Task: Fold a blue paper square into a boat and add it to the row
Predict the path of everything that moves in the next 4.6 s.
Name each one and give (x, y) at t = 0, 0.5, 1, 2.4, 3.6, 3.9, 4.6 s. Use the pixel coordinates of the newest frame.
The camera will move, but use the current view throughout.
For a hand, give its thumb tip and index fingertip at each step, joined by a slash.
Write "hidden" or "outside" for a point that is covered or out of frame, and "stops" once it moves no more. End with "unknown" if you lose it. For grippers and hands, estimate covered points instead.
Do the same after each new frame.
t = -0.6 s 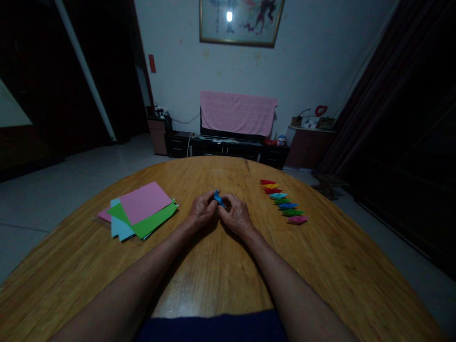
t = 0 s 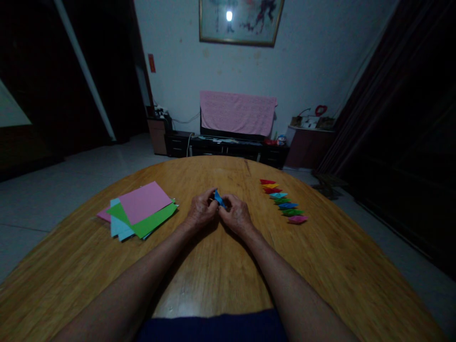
blue paper boat: (219, 199) (219, 202) (222, 205) stops
left hand: (215, 201)/(219, 190) (216, 207)/(219, 190) (220, 206)/(218, 199) (215, 210)/(218, 211) (213, 210)/(217, 206) stops
right hand: (221, 207)/(219, 203) (223, 207)/(220, 202) (227, 209)/(221, 205) (232, 208)/(228, 210) stops

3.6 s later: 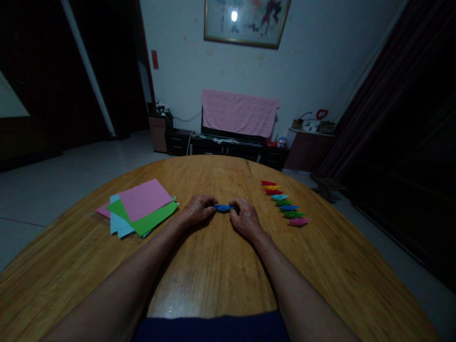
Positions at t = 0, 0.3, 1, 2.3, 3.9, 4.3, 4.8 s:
blue paper boat: (223, 208) (223, 208) (222, 208) (223, 209) (219, 206) (222, 198) (221, 197)
left hand: (213, 209)/(218, 206) (212, 209)/(218, 204) (212, 207)/(217, 206) (207, 208)/(215, 202) (214, 200)/(211, 207) (222, 204)/(224, 198) (222, 202)/(220, 202)
right hand: (234, 210)/(229, 207) (234, 210)/(229, 206) (233, 209)/(228, 207) (236, 211)/(230, 204) (227, 207)/(224, 209) (229, 202)/(228, 204) (224, 201)/(225, 200)

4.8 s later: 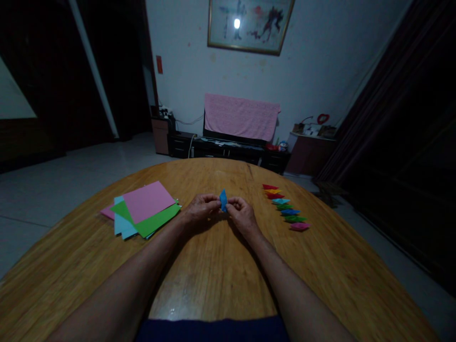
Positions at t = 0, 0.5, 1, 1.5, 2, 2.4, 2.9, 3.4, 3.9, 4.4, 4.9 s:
blue paper boat: (223, 200) (222, 200) (224, 201) (224, 203) (226, 202) (224, 202) (224, 203) (224, 203) (226, 213) (223, 206) (223, 205)
left hand: (224, 205)/(222, 205) (223, 206)/(222, 205) (220, 206)/(224, 210) (220, 204)/(224, 207) (222, 205)/(227, 207) (220, 204)/(223, 208) (220, 204)/(223, 208) (220, 204)/(224, 209) (224, 208)/(226, 214) (223, 203)/(221, 206) (226, 206)/(222, 203)

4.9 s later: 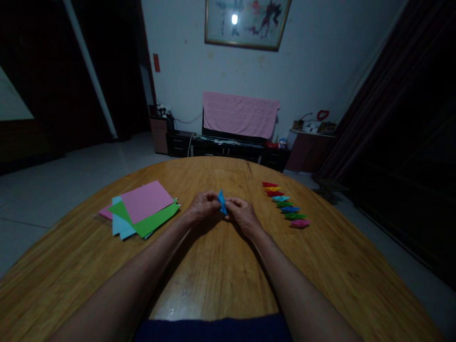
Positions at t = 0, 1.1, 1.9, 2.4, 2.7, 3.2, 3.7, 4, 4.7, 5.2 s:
blue paper boat: (222, 203) (220, 199) (221, 200) (225, 210) stops
left hand: (226, 204)/(221, 201) (224, 206)/(224, 190) (224, 205)/(223, 191) (216, 209)/(220, 209) (215, 211)/(219, 212) (215, 212)/(219, 213) (214, 212)/(216, 213) (214, 212)/(217, 212) (212, 213)/(215, 211) (208, 214)/(213, 211)
right hand: (224, 202)/(222, 203) (225, 201)/(224, 201) (228, 202)/(227, 202) (235, 209)/(231, 210) (235, 211)/(231, 213) (235, 211)/(231, 214) (236, 212)/(232, 215) (235, 212)/(231, 214) (235, 214)/(231, 212) (241, 213)/(235, 211)

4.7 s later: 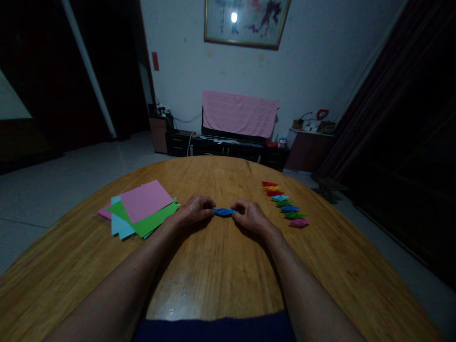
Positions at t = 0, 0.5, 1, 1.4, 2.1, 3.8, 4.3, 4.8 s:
blue paper boat: (224, 213) (223, 213) (224, 212) (224, 212) (223, 212) (266, 228) (263, 227) (256, 221)
left hand: (211, 213)/(215, 210) (208, 213)/(213, 211) (207, 214)/(211, 212) (210, 214)/(211, 211) (212, 212)/(211, 213) (252, 226)/(251, 230) (253, 225)/(252, 228) (246, 219)/(245, 221)
right hand: (235, 214)/(231, 212) (240, 213)/(234, 210) (241, 218)/(234, 212) (244, 222)/(238, 214) (238, 213)/(234, 210) unknown

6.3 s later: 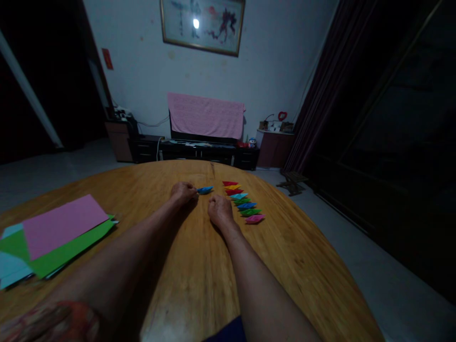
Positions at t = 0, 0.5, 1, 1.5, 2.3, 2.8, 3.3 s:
blue paper boat: (205, 191) (210, 183) (213, 185) stops
left hand: (195, 191)/(195, 192) (203, 185)/(201, 188) stops

